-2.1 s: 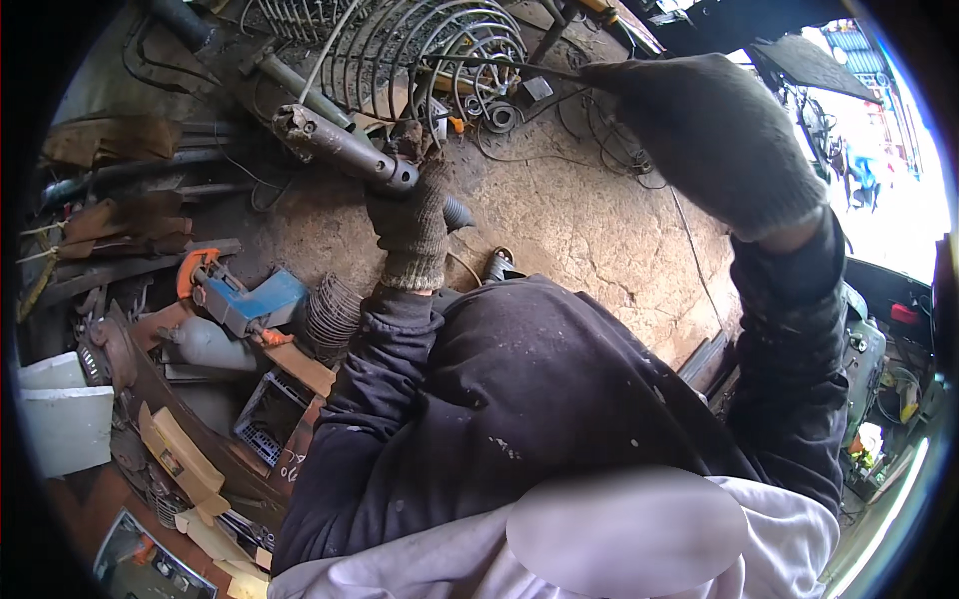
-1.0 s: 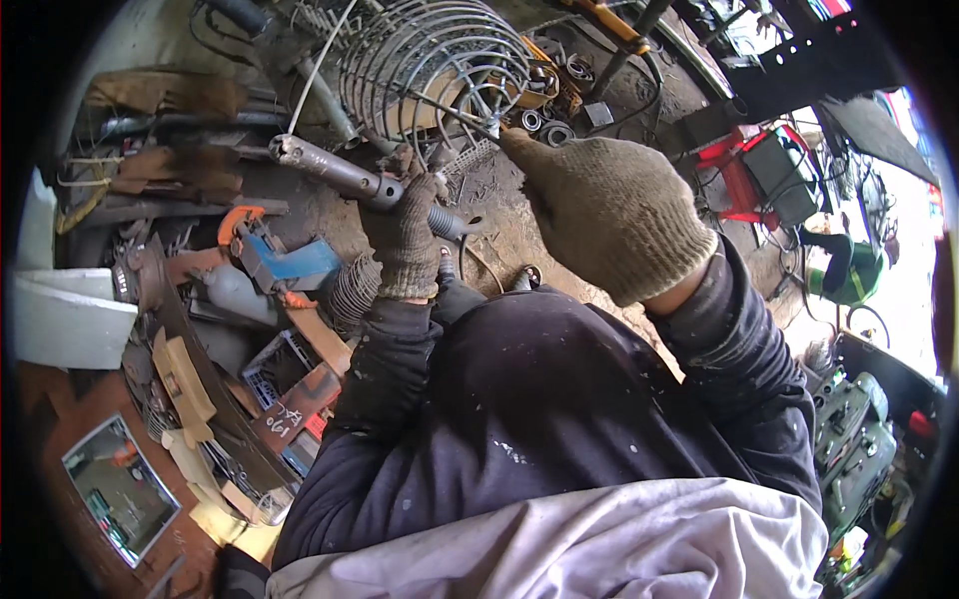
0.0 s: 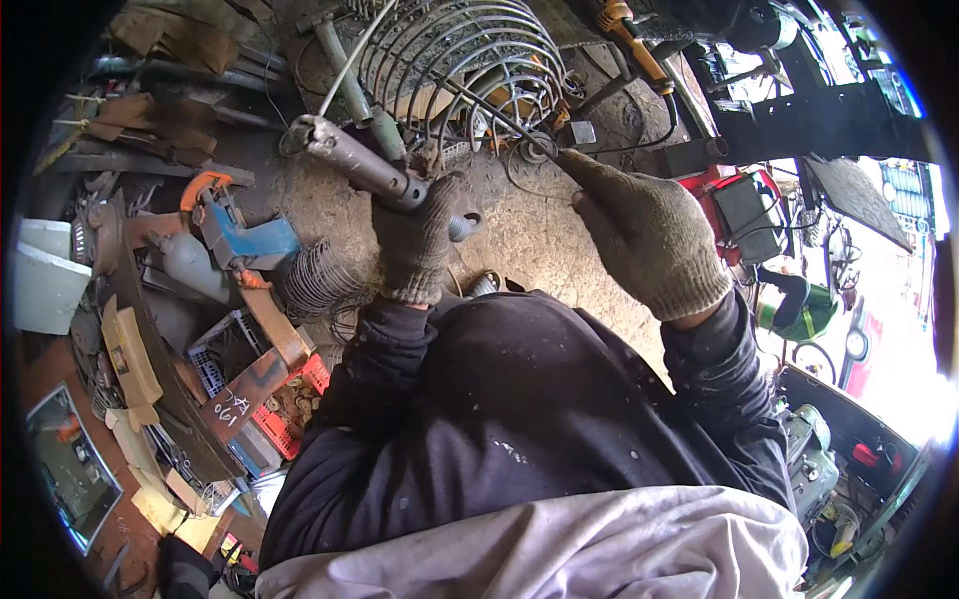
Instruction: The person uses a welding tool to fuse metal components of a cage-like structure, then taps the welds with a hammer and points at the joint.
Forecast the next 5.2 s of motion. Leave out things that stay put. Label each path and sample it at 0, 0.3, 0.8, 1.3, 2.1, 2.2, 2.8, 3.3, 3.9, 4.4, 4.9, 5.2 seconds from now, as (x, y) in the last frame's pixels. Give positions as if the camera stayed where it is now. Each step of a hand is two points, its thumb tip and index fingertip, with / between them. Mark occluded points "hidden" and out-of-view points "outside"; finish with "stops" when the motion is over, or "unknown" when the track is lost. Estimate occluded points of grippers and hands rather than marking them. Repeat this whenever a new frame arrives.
welding electrode holder with electrode: (378, 174) (340, 190) (266, 185) (349, 161) (366, 159) (366, 159) (335, 186) (289, 219) (260, 269) (198, 276) (209, 262) (228, 253)
thin metal rod: (494, 112) (496, 110) (506, 123) (494, 112) (499, 111) (501, 115) (496, 114) (505, 117) (505, 124) (507, 115) (513, 116) (516, 118)
left hand: (454, 181)/(424, 158) (422, 197)/(396, 162) (341, 200)/(313, 170) (426, 176)/(391, 140) (441, 177)/(409, 157) (441, 178)/(410, 157) (405, 203)/(380, 175) (361, 233)/(327, 205) (331, 279)/(299, 253) (241, 302)/(229, 258) (253, 294)/(240, 260) (268, 283)/(253, 251)

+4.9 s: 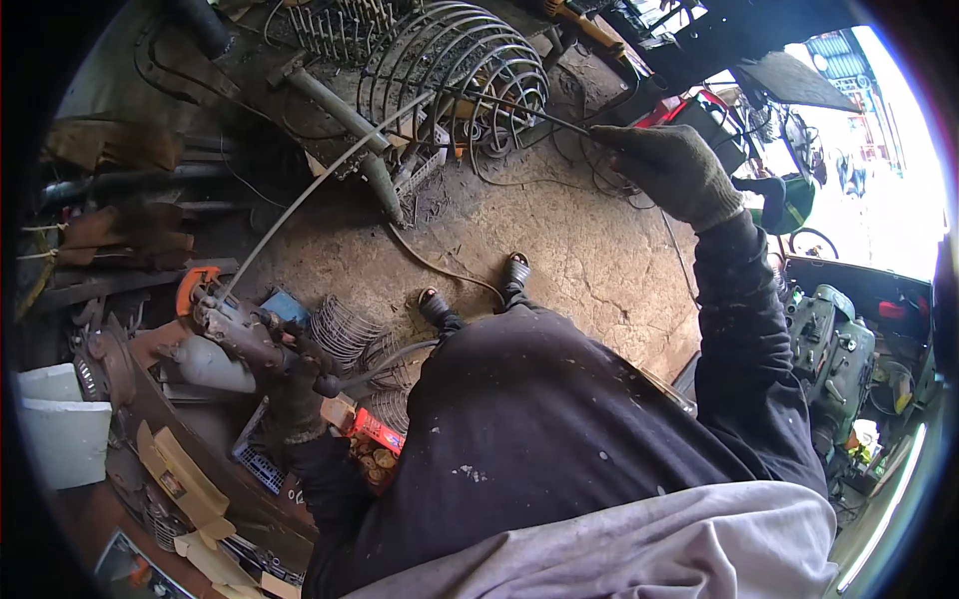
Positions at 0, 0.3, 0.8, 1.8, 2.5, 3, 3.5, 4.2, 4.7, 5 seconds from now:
welding electrode holder with electrode: (255, 341) (269, 327) (273, 320) (277, 317) (280, 307) (274, 317) (275, 314) (278, 311) (262, 321) (264, 319)
thin metal rod: (530, 111) (533, 112) (536, 113) (537, 116) (557, 123) (550, 111) (538, 114) (540, 120) (532, 118) (530, 118)
left hand: (314, 357)/(286, 330) (323, 342)/(295, 316) (322, 334)/(292, 308) (324, 330)/(300, 305) (322, 331)/(306, 306) (313, 330)/(297, 306) (325, 327)/(307, 308) (326, 333)/(300, 304) (311, 335)/(295, 310) (297, 339)/(298, 316)

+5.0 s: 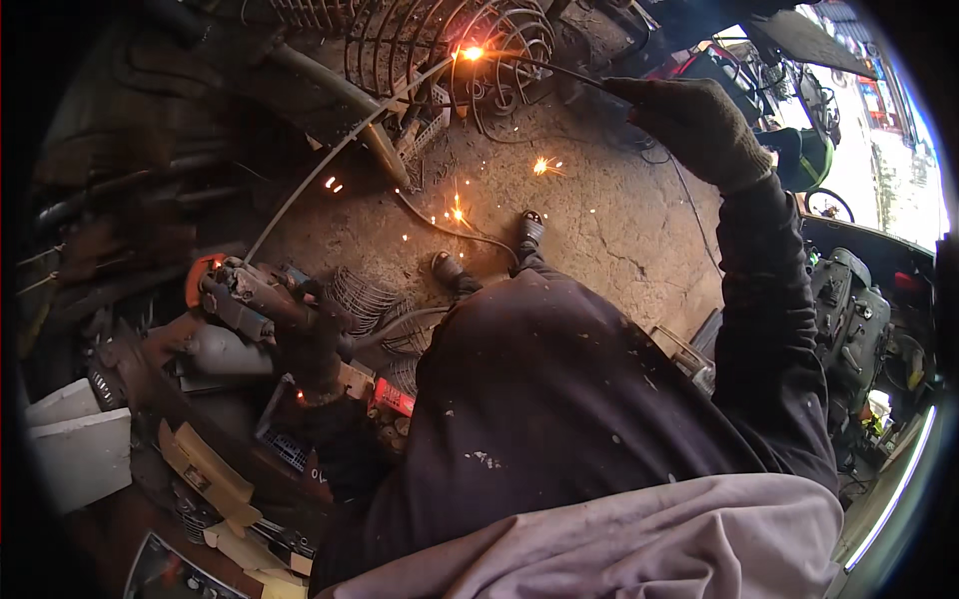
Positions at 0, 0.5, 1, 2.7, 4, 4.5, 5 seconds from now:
left hand: (310, 317)/(309, 293) (331, 301)/(308, 286) (326, 299)/(301, 285) (337, 301)/(315, 285) (319, 311)/(272, 290) (322, 317)/(270, 289) (328, 312)/(286, 290)

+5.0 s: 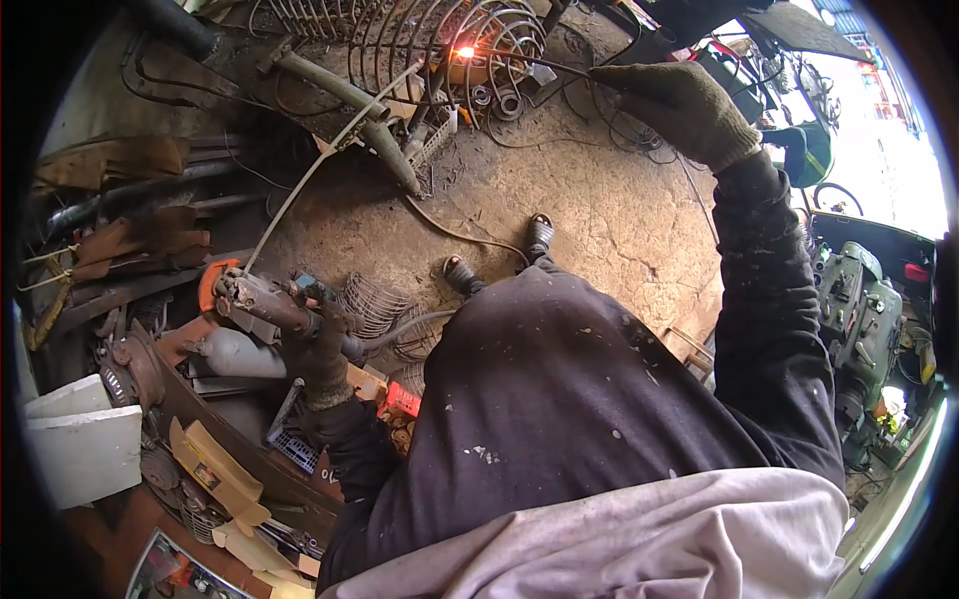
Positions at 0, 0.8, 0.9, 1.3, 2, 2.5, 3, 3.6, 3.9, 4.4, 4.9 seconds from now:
welding electrode holder with electrode: (280, 307) (275, 303) (274, 288) (249, 312) (190, 238) (228, 110) (321, 18) stops
thin metal rod: (536, 61) (536, 119) (450, 168) (348, 283) (251, 227) (304, 150) (381, 105) stops
steel hammer with pipe handle: (318, 76) (318, 76) (318, 76) (318, 76) (284, 53) (492, 170) (470, 167) (456, 175) (449, 180) (453, 172) (454, 181)
left hand: (337, 310)/(297, 288) (331, 302)/(305, 260) (317, 288)/(303, 240) (311, 274)/(289, 254) (232, 230)/(230, 211) (277, 118)/(267, 98) (372, 51)/(347, 7) (368, 52)/(342, 17) (368, 54)/(347, 17) (362, 53)/(372, 40) (377, 53)/(360, 19)
right hand: (626, 99)/(600, 72) (618, 166)/(594, 128) (530, 203)/(500, 171) (411, 217)/(387, 188) (292, 110)/(298, 84) (480, 213)/(492, 168) (463, 194)/(472, 175) (459, 205)/(465, 171) (455, 204)/(466, 173) (466, 200)/(482, 180) (468, 205)/(485, 184)

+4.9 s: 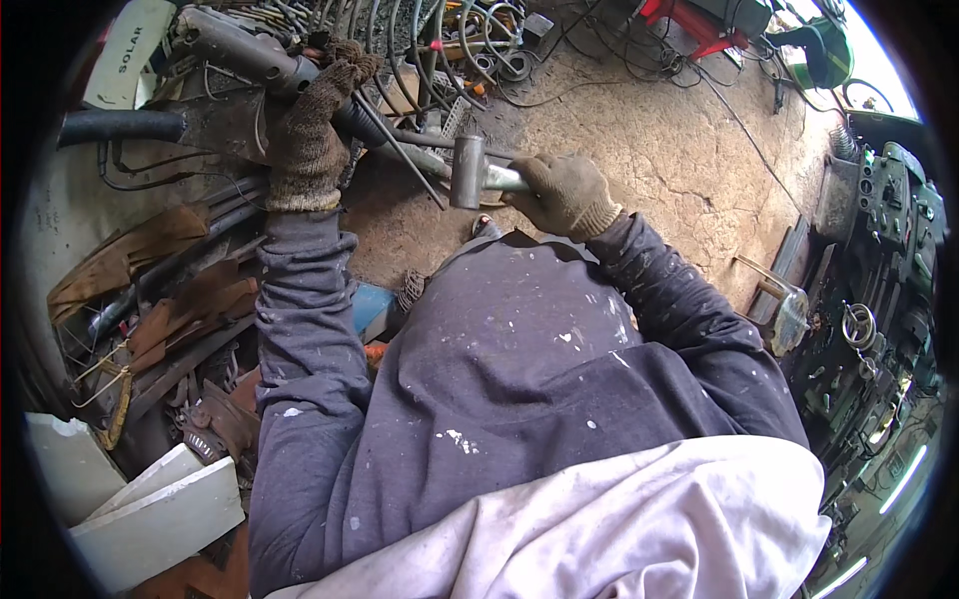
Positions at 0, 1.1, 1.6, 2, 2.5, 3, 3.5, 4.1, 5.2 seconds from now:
welding electrode holder with electrode: (273, 66) (268, 103) (204, 317) (209, 286) (224, 130) (271, 154) (265, 147) (264, 79) (282, 73)
thin metal rod: (381, 126) (366, 156) (274, 296) (282, 276) (320, 155) (377, 169) (366, 170) (364, 125) (379, 128)
steel hammer with pipe handle: (485, 175) (506, 171) (321, 150) (383, 163) (565, 162) (633, 131) (626, 117) (530, 120) (487, 114)
left hand: (352, 72)/(318, 43) (330, 112)/(309, 88) (248, 291)/(214, 273) (269, 263)/(230, 241) (294, 126)/(260, 103) (344, 138)/(298, 129) (335, 134)/(291, 125) (335, 74)/(302, 65) (354, 85)/(326, 68)
right hand: (508, 193)/(520, 165) (522, 205)/(529, 181) (375, 183)/(370, 144) (426, 197)/(412, 144) (550, 205)/(551, 172) (615, 172)/(613, 159) (614, 162)/(592, 147) (517, 166)/(524, 125) (489, 163)/(495, 121)

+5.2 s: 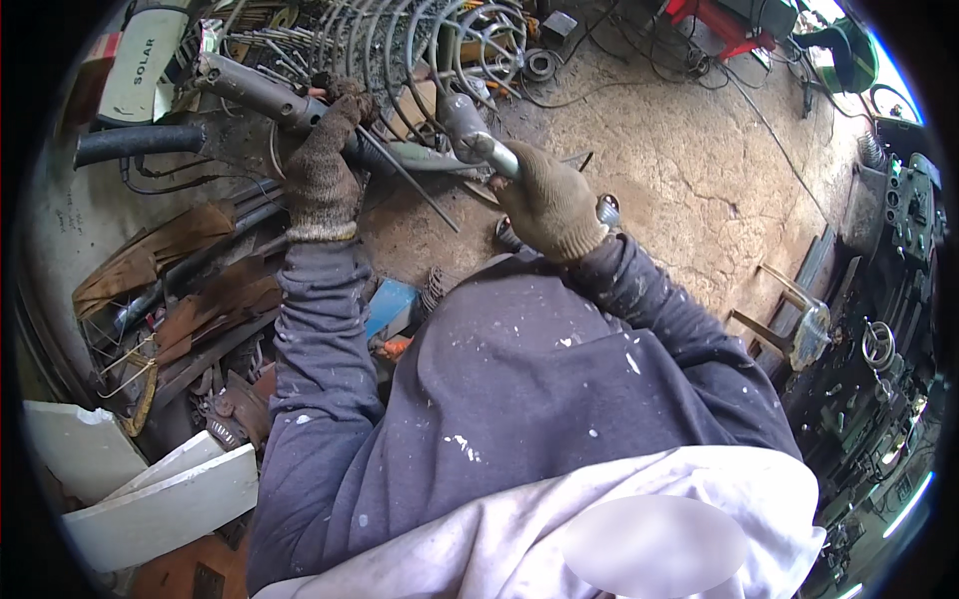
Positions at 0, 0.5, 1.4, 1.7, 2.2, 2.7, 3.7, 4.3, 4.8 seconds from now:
welding electrode holder with electrode: (282, 105) (271, 143) (220, 301) (222, 255) (215, 298) (220, 331) (422, 302) (521, 279) (482, 337)
thin metal rod: (382, 153) (381, 181) (295, 293) (302, 256) (294, 288) (301, 313) (506, 253) (603, 229) (619, 70)
steel hammer with pipe handle: (481, 142) (468, 166) (396, 200) (453, 176) (356, 174) (275, 143) (369, 137) stops
left hand: (354, 113)/(325, 95) (342, 131)/(312, 120) (262, 277)/(237, 262) (273, 233)/(245, 220) (259, 274)/(232, 255) (272, 303)/(238, 286) (493, 241)/(428, 239) (594, 235)/(524, 211) (544, 289)/(488, 272)
right hand: (492, 184)/(498, 141) (482, 205)/(484, 156) (442, 231)/(419, 176) (486, 224)/(475, 167) (401, 210)/(391, 182) (290, 182)/(288, 171) (649, 312)/(589, 269) (694, 248)/(654, 221) (716, 115)/(686, 88)

